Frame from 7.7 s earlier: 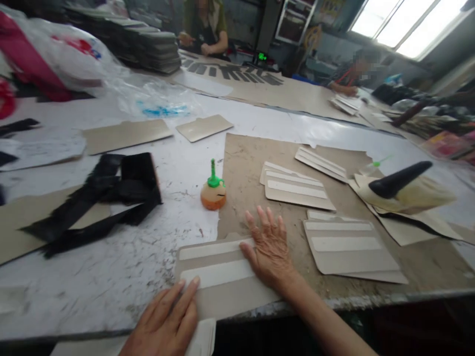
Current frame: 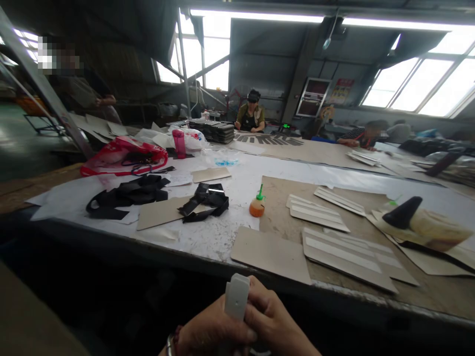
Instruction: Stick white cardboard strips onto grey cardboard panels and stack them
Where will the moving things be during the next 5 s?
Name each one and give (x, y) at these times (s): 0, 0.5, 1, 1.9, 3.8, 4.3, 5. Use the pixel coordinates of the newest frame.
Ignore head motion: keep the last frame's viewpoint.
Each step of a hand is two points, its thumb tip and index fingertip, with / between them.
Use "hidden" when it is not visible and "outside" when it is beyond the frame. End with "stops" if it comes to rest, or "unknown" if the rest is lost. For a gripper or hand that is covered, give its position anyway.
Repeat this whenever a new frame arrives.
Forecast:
bunch of white cardboard strips: (237, 302) (229, 287) (224, 264) (219, 235) hidden hidden (219, 235)
white cardboard strip: hidden (251, 283) (275, 247) (251, 239) (260, 247) (260, 247) (265, 243)
left hand: (250, 342)/(260, 329) (248, 293)/(253, 302) unknown
right hand: (236, 301)/(232, 316) (259, 255)/(255, 270) (261, 232)/(259, 231) (245, 230)/(244, 230) (300, 243)/(301, 246) (301, 243)/(305, 245) (292, 258)/(290, 241)

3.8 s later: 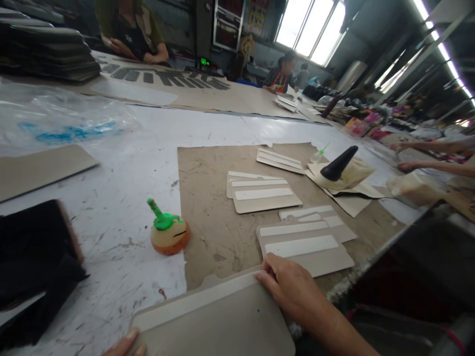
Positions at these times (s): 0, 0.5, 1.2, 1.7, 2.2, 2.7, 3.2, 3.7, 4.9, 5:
grey cardboard panel: (212, 324) (213, 321) (213, 336) (214, 338) (218, 339) (224, 329) stops
white cardboard strip: (200, 299) (199, 300) (208, 295) (205, 292) (215, 288) (212, 295) stops
right hand: (263, 271)/(265, 277) (265, 270)/(271, 270) (259, 315)/(250, 286) (201, 257)/(197, 232) (185, 259)/(196, 230) unknown

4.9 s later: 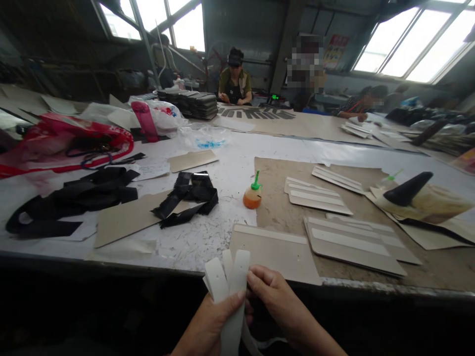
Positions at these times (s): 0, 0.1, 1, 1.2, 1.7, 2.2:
bunch of white cardboard strips: (229, 292) (229, 289) (214, 264) (214, 265) (214, 262) (211, 258)
white cardboard strip: (251, 331) (250, 327) (261, 248) (260, 249) (265, 247) (266, 246)
left hand: (247, 289)/(248, 284) (248, 286)/(249, 278) (234, 260)/(241, 252) stops
right hand: (247, 271)/(246, 291) (242, 273)/(243, 292) (249, 243)/(248, 244) (251, 243)/(246, 246) (250, 245)/(248, 242) (251, 244)/(248, 242)

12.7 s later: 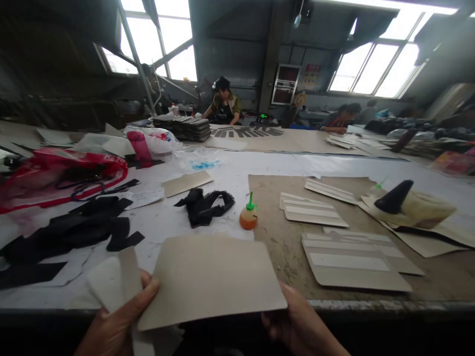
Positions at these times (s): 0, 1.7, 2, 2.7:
grey cardboard panel: (213, 280) (253, 285) stops
bunch of white cardboard strips: (122, 292) (219, 341) outside (192, 324)
white cardboard strip: hidden (241, 329) (254, 281) (237, 287)
left hand: (156, 281)/(147, 286) (244, 353)/outside (212, 347)/(222, 340) (209, 309)/(220, 295)
right hand: (264, 279)/(257, 290) (245, 303)/(240, 326) (249, 280)/(259, 291) (234, 285)/(239, 293)

